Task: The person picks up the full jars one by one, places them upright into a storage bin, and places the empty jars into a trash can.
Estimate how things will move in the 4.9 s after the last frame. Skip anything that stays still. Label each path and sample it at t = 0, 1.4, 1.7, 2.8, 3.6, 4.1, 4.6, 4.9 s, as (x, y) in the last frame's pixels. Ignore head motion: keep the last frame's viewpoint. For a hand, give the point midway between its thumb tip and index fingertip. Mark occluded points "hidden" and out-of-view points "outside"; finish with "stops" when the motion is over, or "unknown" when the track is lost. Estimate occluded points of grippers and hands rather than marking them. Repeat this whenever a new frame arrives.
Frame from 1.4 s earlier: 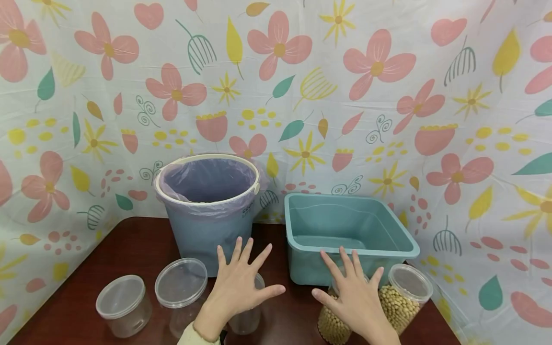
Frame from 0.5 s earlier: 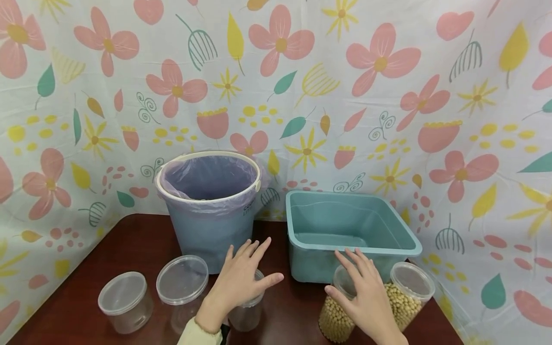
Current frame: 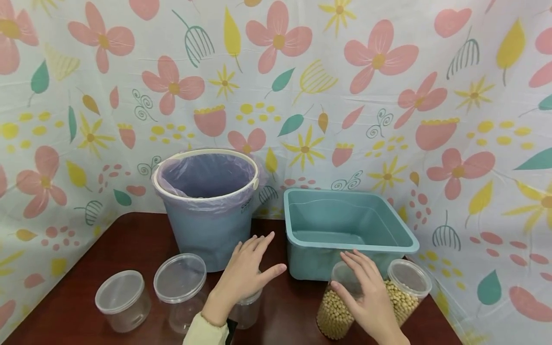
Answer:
left hand: (289, 248) (297, 225) (295, 224) (301, 228) stops
right hand: (344, 268) (363, 275) (368, 275) (376, 278) (392, 272) (402, 278) (411, 278) (410, 278)

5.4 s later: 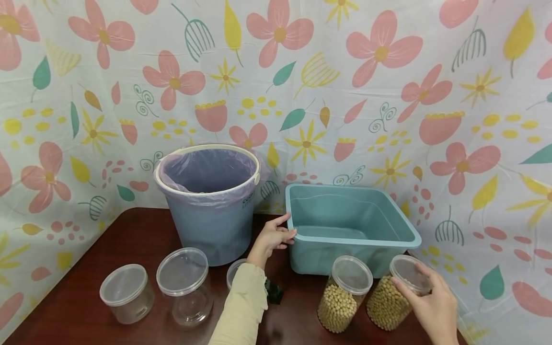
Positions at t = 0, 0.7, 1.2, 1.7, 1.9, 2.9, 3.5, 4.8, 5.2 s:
clear lidded jar of soybeans: (397, 293) (405, 285) (413, 270) (417, 256) (418, 251) (431, 217) (413, 202) (381, 218) (379, 221)
right hand: (414, 272) (428, 262) (438, 244) (443, 228) (445, 224) (461, 185) (443, 174) (399, 200) (394, 209)

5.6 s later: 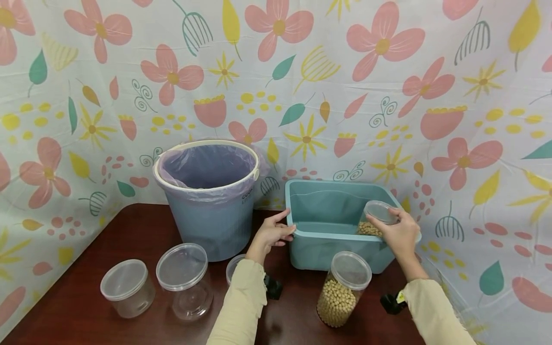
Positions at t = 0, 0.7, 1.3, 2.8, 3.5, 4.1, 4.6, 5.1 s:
right hand: (388, 213) (383, 218) (388, 217) (367, 243) (355, 260) (355, 272) stops

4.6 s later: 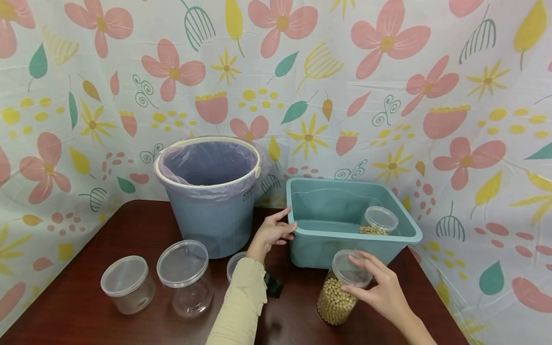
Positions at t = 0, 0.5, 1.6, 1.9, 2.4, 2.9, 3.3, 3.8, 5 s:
clear lidded jar of soybeans: (343, 287) (343, 287) (356, 267) (362, 258) (366, 245) (369, 229) (374, 219) (370, 201) (347, 208)
right hand: (354, 273) (356, 271) (372, 242) (377, 231) (385, 216) (391, 199) (397, 186) (393, 169) (361, 188)

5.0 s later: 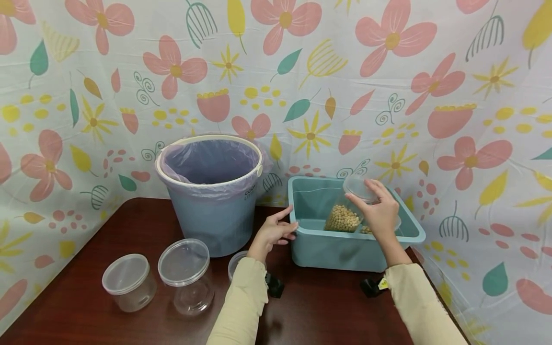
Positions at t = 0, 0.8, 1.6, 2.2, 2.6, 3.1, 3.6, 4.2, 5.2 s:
clear lidded jar of soybeans: (350, 208) (344, 218) (343, 220) (348, 220) stops
left hand: (305, 214) (305, 214) (305, 214) (304, 215) (305, 215) (306, 215) (304, 214) (308, 214) (297, 226)
right hand: (364, 187) (353, 206) (351, 214) (355, 217) (354, 218) (354, 219) (353, 217) (347, 214) (334, 206)

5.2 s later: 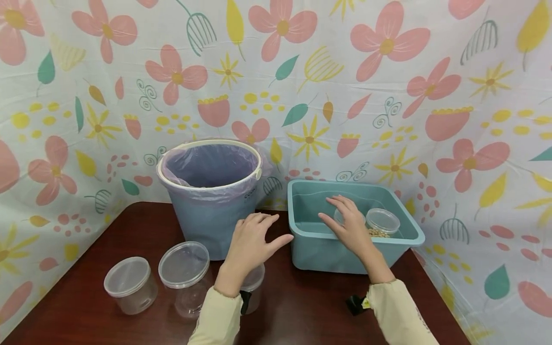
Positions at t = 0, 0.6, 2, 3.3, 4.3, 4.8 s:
left hand: (294, 228) (282, 238) (245, 266) (231, 277) (223, 279) (203, 275)
right hand: (332, 208) (315, 204) (268, 183) (255, 167) (256, 171) (259, 169)

